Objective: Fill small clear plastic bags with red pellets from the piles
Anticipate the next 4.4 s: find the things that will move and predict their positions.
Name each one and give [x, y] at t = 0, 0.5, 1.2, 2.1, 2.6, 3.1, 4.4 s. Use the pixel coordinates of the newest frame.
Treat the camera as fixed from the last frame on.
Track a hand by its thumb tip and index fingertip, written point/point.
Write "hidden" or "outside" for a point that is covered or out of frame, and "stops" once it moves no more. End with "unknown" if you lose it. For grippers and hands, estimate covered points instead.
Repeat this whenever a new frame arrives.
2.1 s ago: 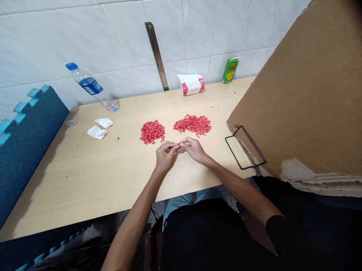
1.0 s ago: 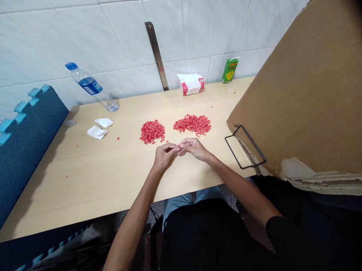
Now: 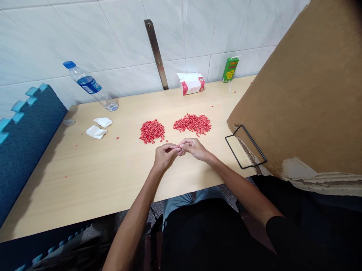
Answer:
left hand: [181, 150]/[179, 149] [182, 150]/[178, 149] [181, 150]/[179, 149] [180, 150]/[178, 149] [180, 148]/[179, 147] [159, 135]/[158, 136] [170, 150]/[169, 149]
right hand: [179, 146]/[178, 148] [179, 147]/[179, 148] [179, 146]/[179, 148] [179, 147]/[179, 148] [179, 146]/[178, 143] [196, 131]/[196, 131] [189, 132]/[189, 132]

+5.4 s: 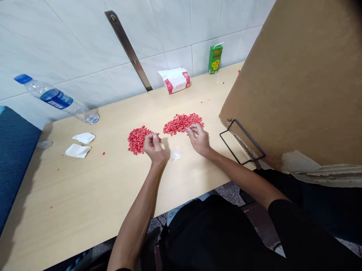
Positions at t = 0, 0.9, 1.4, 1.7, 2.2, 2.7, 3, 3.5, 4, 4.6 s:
left hand: [155, 135]/[159, 136] [163, 159]/[167, 153] [165, 156]/[164, 155] [172, 158]/[172, 154] [172, 154]/[172, 155] stops
right hand: [187, 130]/[188, 129] [188, 136]/[188, 136] [186, 137]/[186, 137] [186, 137]/[186, 137] [187, 137]/[186, 137] [178, 146]/[178, 146] [176, 150]/[176, 151] stops

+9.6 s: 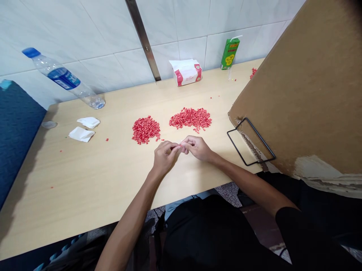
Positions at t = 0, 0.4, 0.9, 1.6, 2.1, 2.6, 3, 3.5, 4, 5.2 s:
left hand: [180, 147]/[180, 148] [179, 146]/[180, 146] [152, 135]/[151, 132] [176, 151]/[175, 149] [174, 148]/[174, 150] [174, 146]/[174, 148] [176, 147]/[176, 149] [177, 147]/[178, 150] stops
right hand: [181, 144]/[181, 147] [180, 145]/[180, 147] [191, 131]/[194, 129] [193, 130]/[192, 130] [189, 134]/[188, 132] [182, 141]/[184, 144] [180, 143]/[184, 147] [180, 142]/[184, 147] [180, 143]/[186, 150] [180, 145]/[188, 151]

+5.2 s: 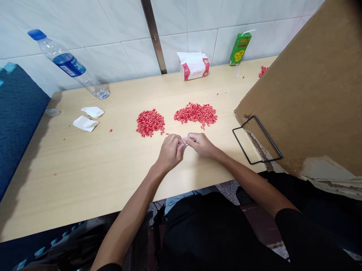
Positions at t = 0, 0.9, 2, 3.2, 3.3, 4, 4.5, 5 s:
right hand: [184, 139]/[192, 146] [185, 140]/[193, 146] [185, 140]/[192, 146] [186, 138]/[191, 145] [185, 138]/[191, 145] [186, 139]/[191, 145] [186, 139]/[192, 145] [192, 130]/[195, 138]

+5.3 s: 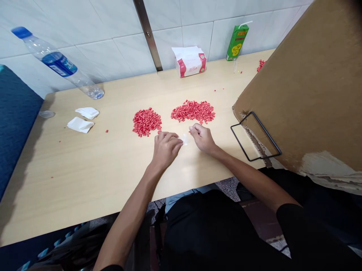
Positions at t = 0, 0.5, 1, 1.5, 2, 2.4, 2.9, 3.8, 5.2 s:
left hand: [182, 144]/[183, 143] [179, 140]/[180, 143] [177, 141]/[178, 138] [178, 140]/[182, 137] [179, 140]/[179, 136] [178, 140]/[179, 136] [178, 142]/[178, 136] [184, 145]/[182, 138] [177, 139]/[178, 136]
right hand: [190, 127]/[193, 135] [188, 129]/[191, 136] [187, 132]/[190, 138] stops

